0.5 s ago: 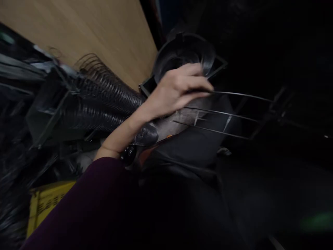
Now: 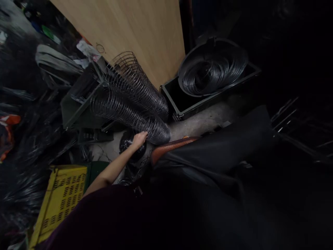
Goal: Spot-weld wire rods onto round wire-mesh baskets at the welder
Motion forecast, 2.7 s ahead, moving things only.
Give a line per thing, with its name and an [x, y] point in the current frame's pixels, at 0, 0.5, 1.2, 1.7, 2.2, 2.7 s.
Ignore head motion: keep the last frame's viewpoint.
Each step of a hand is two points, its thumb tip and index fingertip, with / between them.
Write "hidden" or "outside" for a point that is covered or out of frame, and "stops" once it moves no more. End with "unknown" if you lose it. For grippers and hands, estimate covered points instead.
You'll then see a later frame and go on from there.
round wire-mesh basket: hidden [295, 153] [324, 163] outside outside [330, 170]
thin wire ring: hidden hidden hidden outside outside [332, 169]
left hand: [147, 135]/[147, 137] [253, 115]/[252, 106] [326, 119]/[287, 129] outside [320, 117]/[319, 106] [287, 138]/[290, 122]

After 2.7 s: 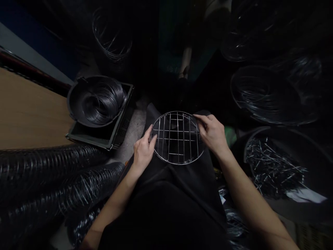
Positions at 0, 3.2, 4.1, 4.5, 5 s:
round wire-mesh basket: [177, 138] [180, 135] [179, 135] [180, 132] [184, 135]
thin wire ring: hidden [135, 112] [179, 135] [180, 132] [182, 136]
left hand: [155, 136]/[152, 125] [115, 95]/[120, 94] unknown
right hand: [199, 120]/[192, 116] [175, 163]/[169, 160] [205, 143]/[203, 134] [202, 147]/[201, 137] [179, 165]/[199, 152]

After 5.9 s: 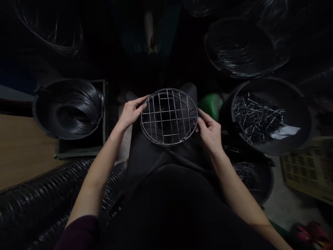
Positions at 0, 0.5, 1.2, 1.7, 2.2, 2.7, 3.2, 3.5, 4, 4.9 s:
round wire-mesh basket: [169, 117] [169, 116] [164, 115] [163, 114] [162, 116] [172, 98] [172, 105] [165, 100] [159, 76] [154, 71]
short wire rod: hidden hidden hidden hidden hidden [250, 129] [200, 119] [169, 104] [158, 71] [156, 58]
left hand: [150, 102]/[151, 95] [152, 100]/[154, 94] [152, 100]/[153, 92] [149, 97]/[151, 90] [157, 97]/[156, 82] [162, 114]/[155, 79] [161, 116]/[158, 86] [156, 112]/[158, 89] [149, 94]/[146, 63] [149, 81]/[144, 49]
right hand: [197, 116]/[196, 108] [192, 118]/[192, 109] [170, 141]/[187, 123] [211, 133]/[210, 123] [254, 117]/[256, 117] [244, 123]/[247, 129] [203, 116]/[199, 117] [171, 104]/[171, 106] [163, 87]/[155, 83] [161, 73]/[153, 69]

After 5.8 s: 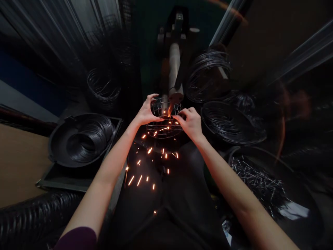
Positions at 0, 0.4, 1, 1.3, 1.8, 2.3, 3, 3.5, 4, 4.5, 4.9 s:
round wire-mesh basket: [164, 118] [160, 120] [162, 134] [164, 134] [165, 132] [163, 131] [162, 123] [164, 120] [163, 116] [158, 110] [163, 123]
short wire rod: hidden hidden [165, 137] [166, 128] [167, 125] [167, 122] [167, 113] hidden hidden hidden hidden
left hand: [162, 121]/[155, 95] [150, 130]/[138, 111] [157, 141]/[157, 124] [159, 141]/[160, 125] [161, 136]/[161, 121] [162, 134]/[161, 117] [161, 122]/[159, 108] [156, 130]/[142, 108] [153, 129]/[143, 107] [147, 133]/[142, 103] [151, 131]/[138, 107]
right hand: [175, 113]/[178, 116] [192, 165]/[191, 167] [164, 140]/[164, 141] [168, 141]/[163, 133] [169, 134]/[165, 130] [169, 132]/[165, 127] [172, 119]/[172, 119] unknown

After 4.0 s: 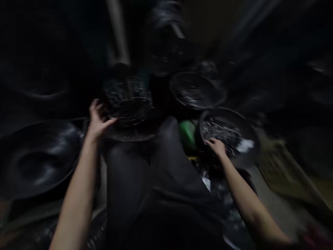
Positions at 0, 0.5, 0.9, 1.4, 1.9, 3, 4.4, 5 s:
round wire-mesh basket: [127, 102] [122, 96] [131, 111] [136, 122] [137, 123] [130, 118] [127, 118] [131, 122]
short wire rod: hidden hidden [218, 139] [151, 132] [135, 119] [132, 106] hidden hidden
short wire rod: hidden hidden hidden hidden hidden hidden [154, 130] [133, 116]
left hand: [120, 120]/[100, 98] [117, 127]/[98, 93] [119, 123]/[93, 99] [132, 133]/[124, 113] [133, 134]/[128, 115] [130, 118]/[118, 101] [119, 130]/[93, 106] [124, 132]/[123, 113]

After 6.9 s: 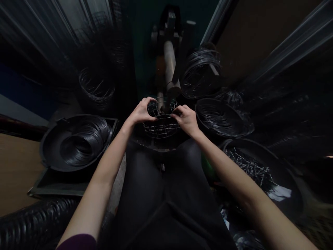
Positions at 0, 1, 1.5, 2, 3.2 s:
round wire-mesh basket: [162, 119] hidden hidden [160, 117] [169, 133]
short wire rod: hidden hidden [247, 157] hidden [167, 131]
right hand: [171, 114]/[172, 114] [245, 165]/[246, 164] [246, 156]/[244, 155] unknown

